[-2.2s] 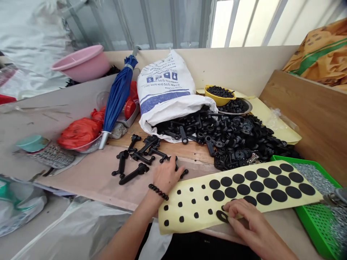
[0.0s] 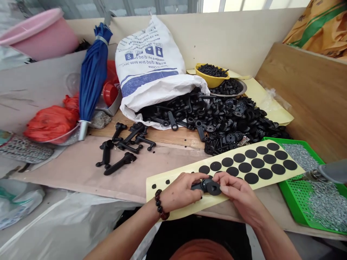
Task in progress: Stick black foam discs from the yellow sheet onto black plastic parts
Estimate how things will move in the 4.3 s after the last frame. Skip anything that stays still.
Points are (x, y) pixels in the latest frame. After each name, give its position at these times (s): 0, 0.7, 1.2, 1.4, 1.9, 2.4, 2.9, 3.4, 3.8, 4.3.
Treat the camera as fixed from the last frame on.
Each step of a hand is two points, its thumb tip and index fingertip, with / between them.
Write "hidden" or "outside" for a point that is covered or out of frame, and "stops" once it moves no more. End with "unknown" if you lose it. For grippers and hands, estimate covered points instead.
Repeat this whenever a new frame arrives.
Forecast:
black plastic crank handle: (203, 186) (202, 188) (201, 188) (201, 189) (201, 188) (201, 188) (196, 192) (193, 191) (192, 190) (185, 198)
black foam disc: (214, 188) (212, 188) (210, 189) (210, 189) (210, 188) (209, 189) (202, 194) (200, 189) (198, 189) (191, 187)
left hand: (199, 194)/(211, 181) (196, 195)/(213, 184) (196, 196)/(214, 184) (196, 196)/(213, 186) (201, 195)/(212, 186) (202, 192)/(211, 182) (199, 193)/(203, 186) (196, 191)/(200, 181) (195, 189)/(197, 182) (189, 187)/(189, 179)
right hand: (221, 186)/(227, 194) (218, 186)/(224, 194) (217, 186)/(222, 194) (217, 186)/(221, 194) (216, 186)/(220, 193) (215, 188)/(219, 193) (210, 193)/(212, 198) (208, 191)/(210, 195) (209, 188)/(206, 194) (202, 193)/(195, 186)

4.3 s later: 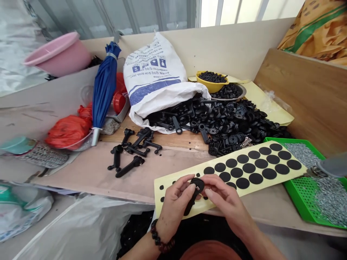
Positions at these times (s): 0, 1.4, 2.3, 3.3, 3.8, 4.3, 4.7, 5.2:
black plastic crank handle: (141, 138) (141, 138) (141, 138) (162, 143) (180, 137) (211, 182) (210, 184) (209, 185)
black foam disc: hidden (212, 182) (211, 182) (213, 189) (223, 181) (222, 182) (218, 183) (217, 185)
left hand: (196, 184)/(196, 178) (210, 195)/(213, 190) (211, 196)/(212, 187) (163, 145)/(164, 135) (188, 135)/(184, 129) (213, 188)/(220, 177) (205, 193)/(219, 180) (208, 192)/(218, 185)
right hand: (208, 190)/(201, 183) (219, 181)/(215, 181) (217, 184)/(219, 190) (218, 185)/(221, 192) (231, 178)/(234, 186) (231, 179)/(236, 187) (225, 181)/(231, 188) (223, 183)/(228, 190)

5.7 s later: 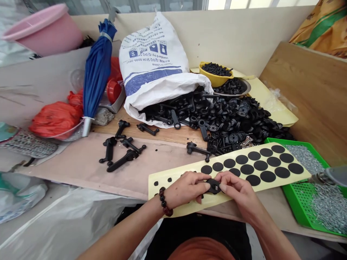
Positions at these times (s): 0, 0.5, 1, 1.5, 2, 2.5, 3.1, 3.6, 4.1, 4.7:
black plastic crank handle: (207, 186) (207, 189) (204, 188) (198, 198) (196, 207) (201, 208) (165, 218) hidden hidden hidden
black foam disc: (214, 186) (211, 189) (209, 189) (205, 193) (200, 191) (199, 193) (173, 203) hidden hidden hidden
left hand: (209, 186)/(214, 181) (212, 187)/(215, 186) (210, 188)/(210, 186) (208, 187)/(204, 187) (201, 187)/(199, 185) (203, 199)/(200, 190) (171, 210)/(176, 196) (190, 191)/(200, 183) (204, 182)/(202, 176) (200, 181)/(204, 175)
right hand: (220, 185)/(225, 192) (217, 188)/(221, 194) (216, 189)/(220, 196) (217, 190)/(212, 197) (211, 194)/(205, 189) (206, 192)/(198, 194) (208, 184)/(202, 187) (212, 170)/(209, 170) (212, 174)/(211, 170) (211, 171)/(212, 176)

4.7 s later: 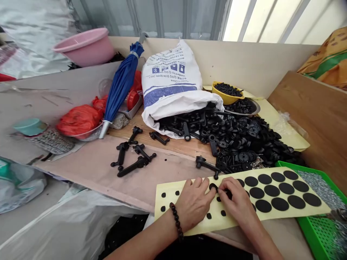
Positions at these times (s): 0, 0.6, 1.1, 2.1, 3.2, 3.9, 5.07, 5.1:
black plastic crank handle: (208, 165) (208, 165) (208, 165) (218, 196) (213, 199) (212, 199) (202, 206) (202, 207)
black foam disc: (214, 188) (213, 188) (215, 189) (229, 197) (223, 200) (222, 199) (210, 206) (210, 206)
left hand: (209, 198)/(213, 192) (209, 200)/(212, 195) (209, 170)/(211, 167) (215, 203)/(222, 189) (214, 204)/(222, 192) (214, 202)/(220, 191) (208, 207)/(214, 198) (208, 208)/(215, 199)
right hand: (221, 189)/(221, 194) (220, 191)/(220, 198) (222, 195)/(220, 199) (238, 197)/(242, 205) (232, 199)/(236, 207) (229, 198)/(231, 206) (218, 203)/(209, 194) (216, 203)/(207, 195)

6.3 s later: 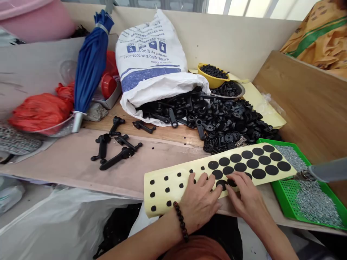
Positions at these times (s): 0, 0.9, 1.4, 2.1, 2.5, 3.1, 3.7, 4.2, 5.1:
black plastic crank handle: (116, 124) (116, 124) (131, 131) (175, 128) (203, 176) (205, 180) stops
black foam disc: (221, 185) hidden hidden (234, 181) (235, 178) (217, 182) (214, 182) stops
left hand: (221, 203)/(220, 187) (139, 144)/(133, 132) (136, 132)/(133, 129) (167, 133)/(176, 129) (199, 184)/(204, 184) (199, 186)/(211, 176) (205, 180)/(213, 178) stops

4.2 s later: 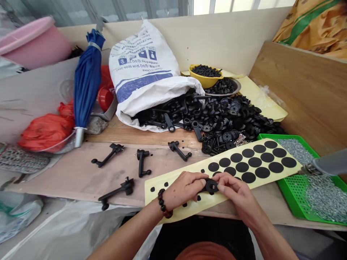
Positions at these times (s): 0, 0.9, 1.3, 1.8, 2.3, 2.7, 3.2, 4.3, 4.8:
black plastic crank handle: (205, 186) (205, 186) (203, 185) (198, 188) (191, 193) (165, 219) hidden hidden hidden
black foam disc: (211, 186) (212, 186) (210, 186) (204, 190) (197, 191) (173, 205) hidden hidden hidden
black foam disc: hidden hidden hidden hidden hidden (219, 186) (219, 186) (211, 186) (207, 184)
left hand: (206, 182)/(211, 181) (206, 183)/(211, 182) (205, 184)/(210, 180) (206, 191)/(210, 187) (202, 192)/(204, 189) (170, 206)/(178, 200) (139, 217)/(147, 205) (210, 196)/(211, 187) (187, 174)/(193, 168)
right hand: (218, 185)/(222, 192) (218, 185)/(222, 193) (217, 185)/(220, 191) (210, 191)/(213, 197) (210, 187)/(203, 181) (194, 206)/(183, 192) (222, 180)/(223, 177) (218, 181)/(216, 187) (216, 187)/(215, 193)

